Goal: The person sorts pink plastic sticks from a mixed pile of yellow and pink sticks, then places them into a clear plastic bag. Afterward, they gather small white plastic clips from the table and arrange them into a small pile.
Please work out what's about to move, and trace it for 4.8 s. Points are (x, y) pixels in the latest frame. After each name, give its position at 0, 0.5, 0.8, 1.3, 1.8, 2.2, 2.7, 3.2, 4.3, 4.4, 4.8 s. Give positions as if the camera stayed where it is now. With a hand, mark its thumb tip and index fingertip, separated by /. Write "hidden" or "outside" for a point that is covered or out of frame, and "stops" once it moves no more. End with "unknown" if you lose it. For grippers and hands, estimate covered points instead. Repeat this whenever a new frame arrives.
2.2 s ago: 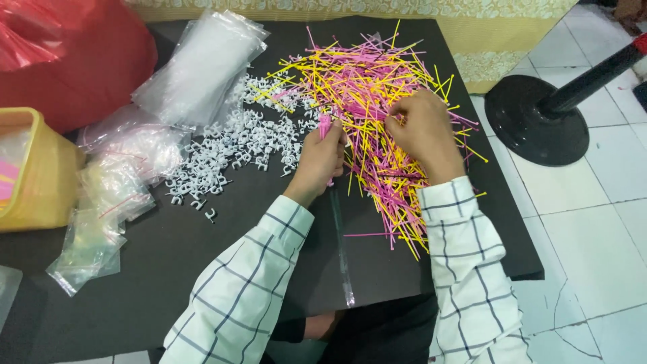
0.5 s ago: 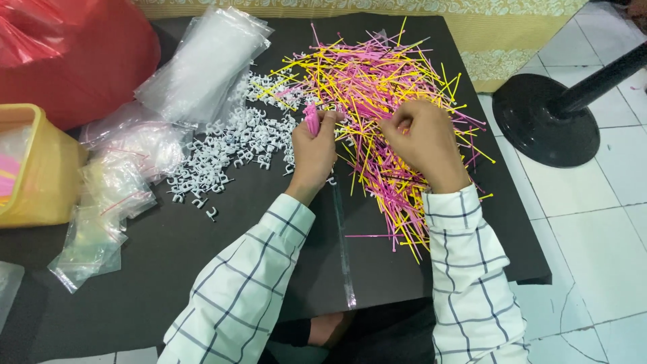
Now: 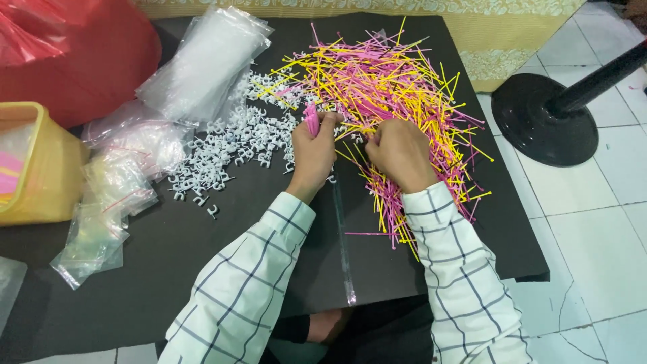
bundle of pink plastic sticks: (312, 122) (318, 124) (319, 125) (321, 126) (332, 126) (376, 159) (360, 144) (354, 138) (327, 133) (327, 133) (330, 150)
left hand: (330, 116)/(342, 120) (333, 120)/(346, 124) (335, 122)/(348, 126) (336, 124)/(350, 129) (349, 127)/(356, 124) (375, 164)/(382, 155) (376, 155)/(379, 159) (383, 145)/(376, 133) (335, 127)/(351, 137) (334, 127)/(351, 133) (334, 127)/(347, 128)
right hand: (369, 142)/(381, 151) (396, 134)/(399, 135) (401, 128)/(404, 129) (404, 123)/(404, 125) (399, 131)/(402, 107) (393, 154)/(387, 133) (393, 135)/(391, 130) (404, 116)/(408, 113) (393, 171)/(404, 177) (388, 174)/(406, 180) (391, 167)/(394, 167)

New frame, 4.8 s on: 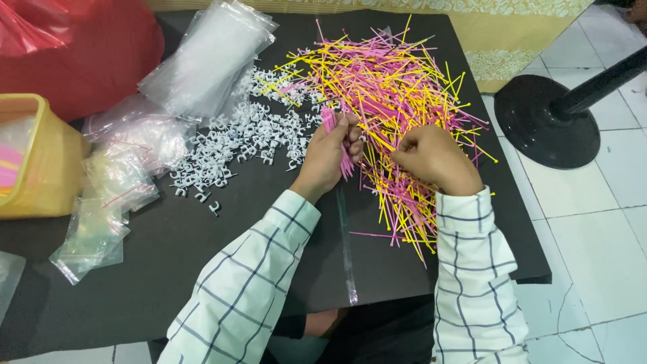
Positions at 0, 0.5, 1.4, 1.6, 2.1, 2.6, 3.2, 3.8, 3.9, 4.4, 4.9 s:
bundle of pink plastic sticks: (338, 142) (352, 151) (330, 140) (329, 140) (355, 148) (357, 152) (352, 144) (345, 143) (345, 143) (351, 136) (360, 136)
left hand: (342, 117)/(356, 118) (362, 129)/(374, 134) (328, 116)/(340, 116) (327, 118)/(340, 117) (362, 124)/(376, 136) (376, 131)/(384, 143) (370, 127)/(376, 140) (363, 128)/(372, 137) (362, 129)/(372, 139) (366, 133)/(378, 142) (383, 137)/(386, 146)
right hand: (399, 160)/(401, 160) (424, 107)/(422, 107) (368, 189)/(370, 183) (371, 183)/(369, 182) (374, 140)/(373, 137) (412, 96)/(374, 91) (410, 109)/(410, 111) (390, 142)/(406, 149) (396, 140)/(407, 150) (416, 128)/(422, 141) (394, 157)/(402, 168)

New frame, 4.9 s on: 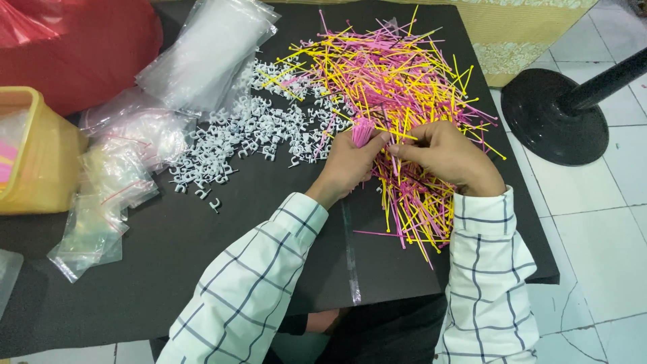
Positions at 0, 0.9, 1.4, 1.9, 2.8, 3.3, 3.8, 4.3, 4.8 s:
bundle of pink plastic sticks: (362, 133) (363, 137) (357, 134) (364, 131) (358, 127) (348, 141) (343, 142) (351, 150) (345, 145)
left hand: (385, 134)/(388, 143) (382, 141)/(386, 145) (379, 131)/(384, 137) (383, 138)/(382, 144) (365, 118)/(377, 144) (350, 113)/(363, 132) (349, 112)/(369, 119) (357, 121)/(382, 124) (349, 118)/(359, 126)
right hand: (396, 154)/(404, 166) (398, 148)/(396, 147) (396, 173)/(397, 178) (440, 152)/(441, 174) (401, 170)/(414, 164) (410, 149)/(417, 146) (403, 149)/(404, 153) (422, 134)/(418, 141) (460, 137)/(469, 153)

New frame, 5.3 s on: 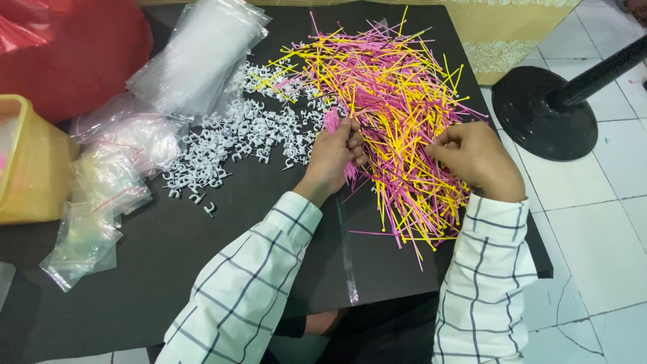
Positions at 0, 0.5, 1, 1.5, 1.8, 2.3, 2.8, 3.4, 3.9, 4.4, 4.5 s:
bundle of pink plastic sticks: (342, 144) (343, 140) (376, 141) (377, 144) (372, 143) (365, 132) (356, 130) (355, 139) (354, 143) (372, 136) (374, 135)
left hand: (347, 118)/(357, 125) (351, 117)/(365, 126) (393, 142)/(391, 142) (394, 148)/(394, 169) (386, 147)/(390, 159) (375, 134)/(384, 147) (367, 127)/(378, 143) (362, 124)/(373, 135) (361, 127)/(370, 131) (395, 136)/(389, 150) (393, 138)/(391, 150)
right hand: (431, 152)/(437, 154) (441, 125)/(440, 128) (417, 163)/(406, 155) (410, 163)/(398, 156) (414, 137)/(412, 119) (407, 131)/(414, 126) (405, 118)/(405, 122) (417, 164)/(419, 166) (421, 198)/(426, 196) (445, 142)/(448, 144) (444, 143)/(444, 145)

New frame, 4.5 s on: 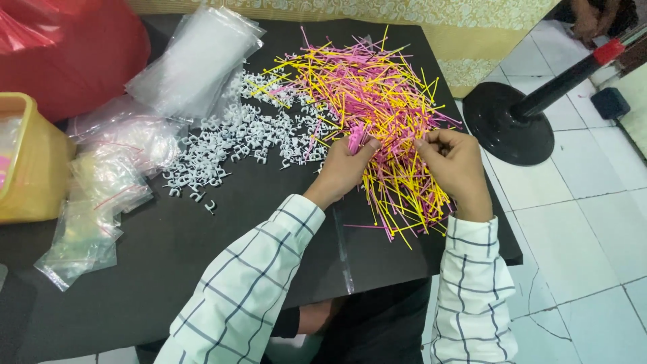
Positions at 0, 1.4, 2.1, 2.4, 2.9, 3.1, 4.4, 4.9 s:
bundle of pink plastic sticks: (357, 140) (344, 138) (354, 155) (348, 155) (313, 205) (296, 233) (285, 200) (256, 211)
left hand: (374, 142)/(373, 153) (370, 129)/(369, 137) (367, 125)/(373, 149) (365, 131)/(364, 154) (338, 184)/(330, 205) (326, 216)/(318, 235) (304, 193)/(302, 226) (266, 175)/(284, 206)
right hand: (419, 145)/(419, 147) (385, 148)/(384, 151) (381, 152)/(386, 164) (369, 153)/(374, 148) (363, 139)/(322, 141) (324, 182)/(290, 190) (263, 221)/(252, 172) (271, 217)/(254, 222)

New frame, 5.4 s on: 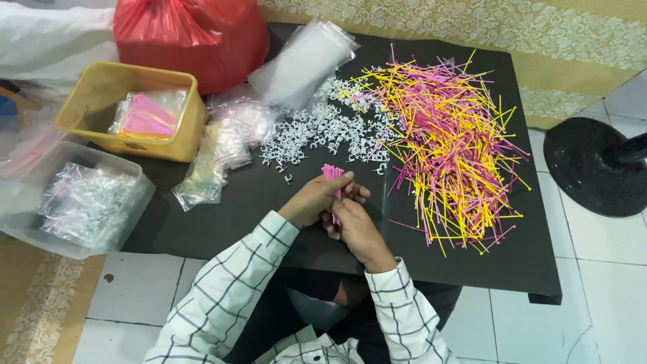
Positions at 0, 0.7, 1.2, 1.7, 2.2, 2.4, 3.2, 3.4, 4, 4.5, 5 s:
clear plastic bag: hidden hidden hidden (302, 58) (303, 48) (302, 46) (302, 49) (302, 52) (292, 67) (321, 143) (304, 167)
left hand: (349, 175)/(344, 194) (325, 213)/(320, 192) (334, 226)/(318, 199) (284, 106)/(275, 93) (284, 88)/(278, 84) (280, 81)/(279, 82) (270, 87)/(270, 83) (271, 73)/(272, 72) (285, 96)/(289, 91) (314, 164)/(326, 152) (309, 194)/(308, 194)
right hand: (335, 197)/(327, 213) (350, 210)/(360, 218) (340, 205)/(342, 196) (314, 132)/(319, 119) (298, 79)/(291, 78) (296, 71)/(297, 79) (306, 72)/(302, 67) (308, 77)/(303, 60) (316, 77)/(308, 67) (343, 142)/(334, 135) (327, 209)/(353, 189)

